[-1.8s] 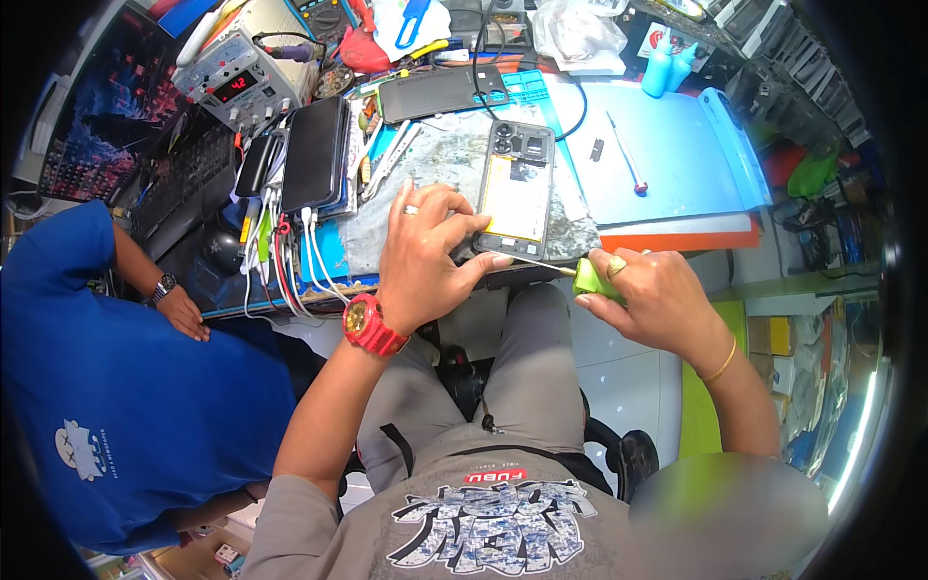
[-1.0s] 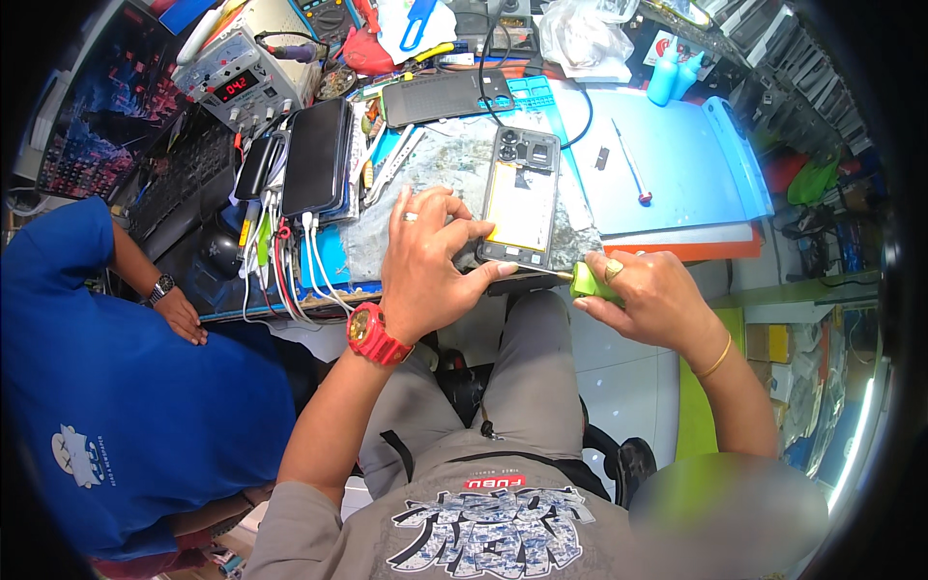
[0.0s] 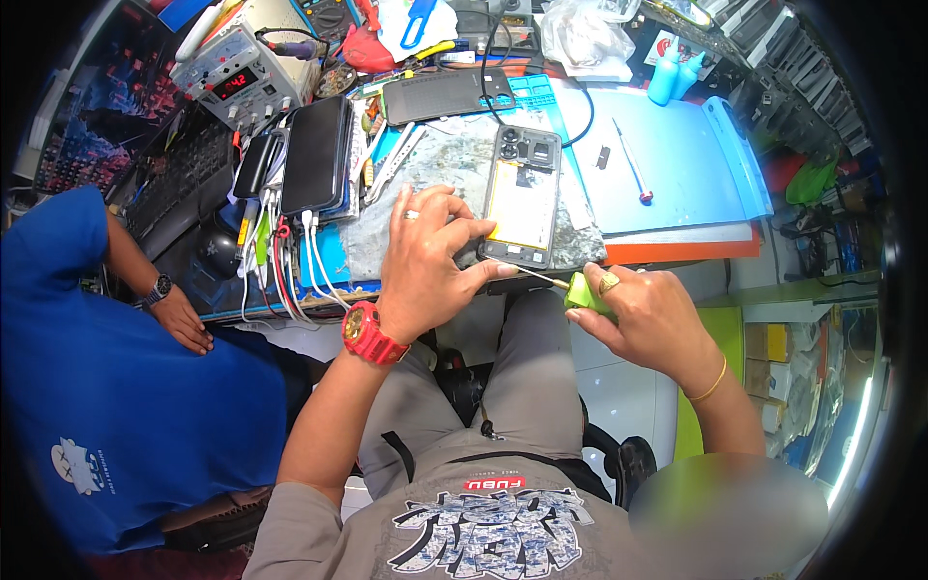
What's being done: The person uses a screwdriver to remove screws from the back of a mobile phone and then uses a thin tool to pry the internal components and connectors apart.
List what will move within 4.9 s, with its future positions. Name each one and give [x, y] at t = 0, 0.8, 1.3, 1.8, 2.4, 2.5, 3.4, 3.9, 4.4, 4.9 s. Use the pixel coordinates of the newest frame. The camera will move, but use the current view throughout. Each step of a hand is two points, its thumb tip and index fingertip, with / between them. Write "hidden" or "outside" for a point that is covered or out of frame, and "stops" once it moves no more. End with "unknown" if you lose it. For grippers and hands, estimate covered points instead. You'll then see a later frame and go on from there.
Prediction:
green-handled tool with thin metal shaft: [586, 294] [580, 303] [571, 321] [569, 324] [549, 343] [550, 343] [511, 386] [500, 385] [508, 388] [507, 376]
left hand: [505, 273]/[487, 228] [502, 275]/[490, 228] [495, 279]/[490, 229] [497, 280]/[490, 229] [488, 277]/[490, 230] [487, 276]/[490, 230] [480, 280]/[490, 230] [483, 276]/[487, 233] stops
right hand: [576, 319]/[591, 275] [570, 325]/[589, 289] [558, 341]/[581, 306] [553, 343]/[579, 313] [529, 348]/[557, 348] [528, 348]/[554, 350] [525, 344]/[498, 367] [516, 342]/[487, 362] [525, 346]/[493, 368] [523, 333]/[498, 356]

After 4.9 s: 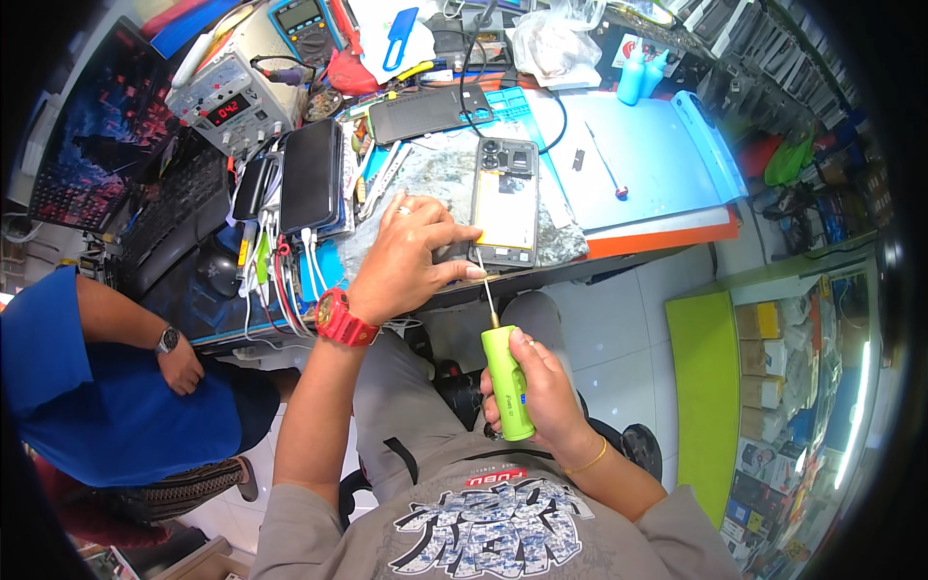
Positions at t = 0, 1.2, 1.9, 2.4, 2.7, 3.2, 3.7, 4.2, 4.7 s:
green-handled tool with thin metal shaft: [506, 373] [565, 398] [577, 399] [583, 394] [584, 394] [551, 388] [510, 353] stops
smartphone with back cover removed: [505, 202] [510, 206] [516, 200] [514, 192] [517, 186] [454, 248] stops
left hand: [471, 277]/[474, 236] [452, 342]/[459, 333] [546, 255]/[490, 212] [526, 231]/[475, 170] [534, 221]/[478, 159] [433, 288]/[452, 200] [468, 287]/[468, 243] [485, 263]/[476, 263] [487, 263]/[476, 262]
right hand: [517, 330]/[496, 354] [549, 403]/[560, 387] [568, 402]/[573, 384] [578, 401]/[581, 385] [578, 399]/[580, 382] [551, 371]/[540, 370] [522, 309]/[497, 332] stops

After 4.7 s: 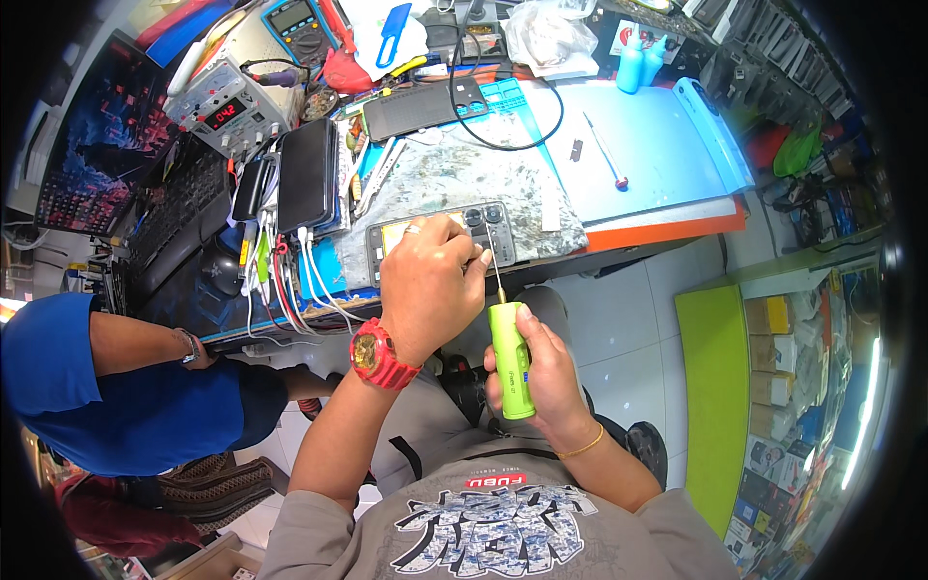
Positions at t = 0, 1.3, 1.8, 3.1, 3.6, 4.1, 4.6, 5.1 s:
green-handled tool with thin metal shaft: [510, 349] [506, 352] [523, 340] [623, 258] [601, 276] [553, 329] [503, 341] [505, 346]
left hand: [484, 257]/[472, 256] [491, 252]/[473, 259] [496, 249]/[471, 257] [501, 247]/[474, 258] [498, 247]/[473, 258] [491, 245]/[472, 258] [480, 247]/[462, 260] [481, 246]/[463, 260]
right hand: [526, 307]/[499, 329] [526, 311]/[495, 332] [541, 294]/[506, 319] [593, 225]/[601, 251] [578, 240]/[588, 266] [548, 287]/[542, 315] [523, 295]/[491, 324] [525, 301]/[493, 328]

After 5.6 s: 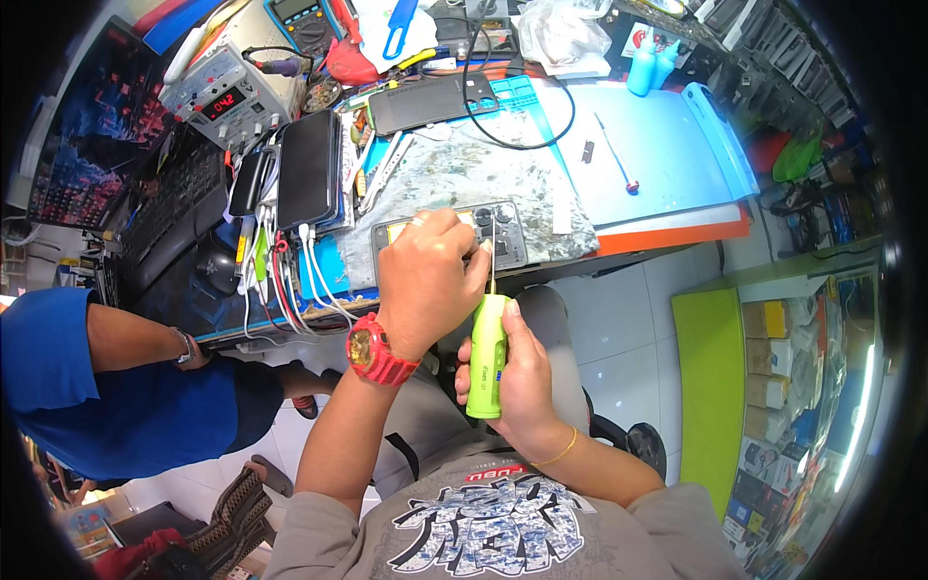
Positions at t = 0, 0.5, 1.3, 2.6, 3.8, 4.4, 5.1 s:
green-handled tool with thin metal shaft: [487, 347] [500, 348] [516, 358] [566, 332] [612, 394] [534, 392] [501, 388]
smartphone with back cover removed: [448, 241] [448, 241] [448, 241] [448, 241] [505, 186] stops
left hand: [481, 249]/[463, 260] [486, 247]/[466, 258] [485, 247]/[464, 259] [486, 246]/[464, 257] [506, 265]/[576, 235] [511, 264]/[517, 252] [515, 263]/[513, 266]
right hand: [512, 304]/[479, 327] [520, 303]/[491, 327] [531, 311]/[502, 333] [560, 291]/[552, 318] [626, 369]/[608, 374] [556, 356]/[526, 371] [527, 351]/[497, 370]

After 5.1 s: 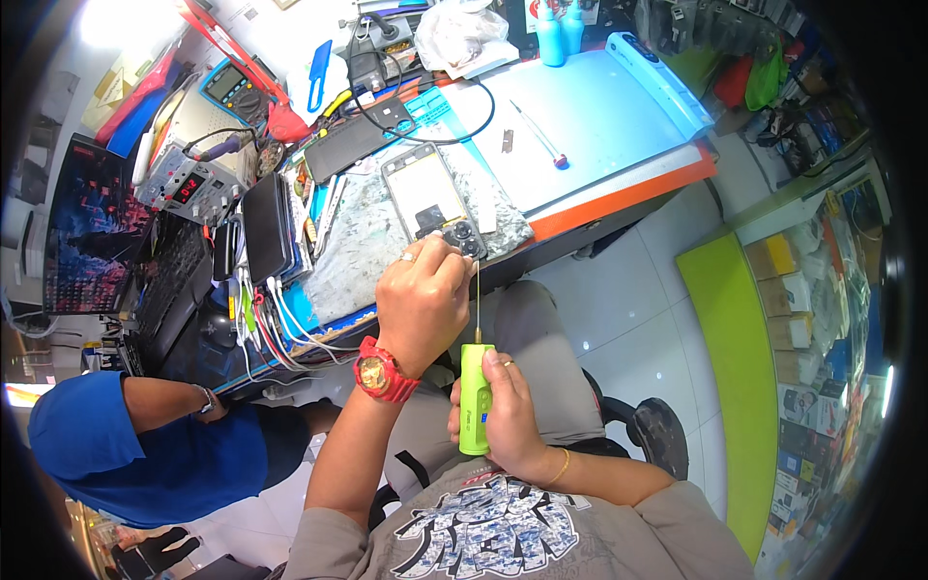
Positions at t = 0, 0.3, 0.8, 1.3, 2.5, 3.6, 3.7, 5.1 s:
green-handled tool with thin metal shaft: [476, 389] [477, 387] [483, 381] [526, 363] [572, 285] [579, 268] [579, 268] [584, 237]
left hand: [463, 268]/[460, 272] [464, 269]/[459, 271] [467, 269]/[460, 267] [473, 268]/[459, 271] [484, 260]/[463, 274] stops
right hand: [492, 349]/[471, 372] [493, 347]/[473, 367] [497, 342]/[482, 364] [526, 325]/[516, 349] [557, 294]/[582, 292] [569, 285]/[587, 261] [567, 286]/[586, 262] [579, 260]/[580, 221]

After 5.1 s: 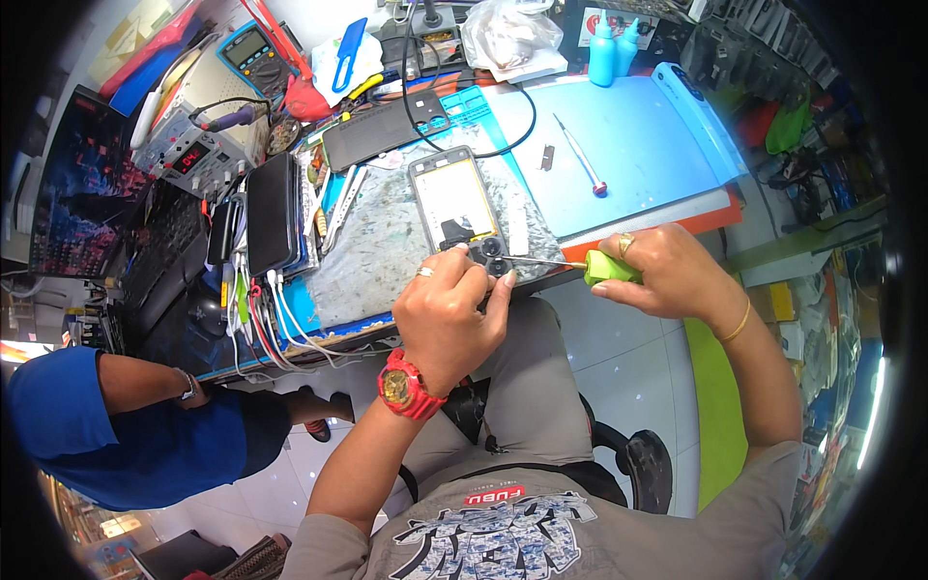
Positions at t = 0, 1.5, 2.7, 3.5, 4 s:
green-handled tool with thin metal shaft: [609, 270] [612, 272] [600, 260] [430, 517] [672, 187]
left hand: [504, 276]/[484, 290] [503, 276]/[485, 291] [499, 280]/[485, 289] [190, 377]/[218, 383] [391, 411]/[409, 418]
right hand: [602, 293]/[607, 252] [604, 293]/[616, 257] [593, 284]/[607, 247] [428, 510]/[430, 483] [652, 186]/[677, 184]

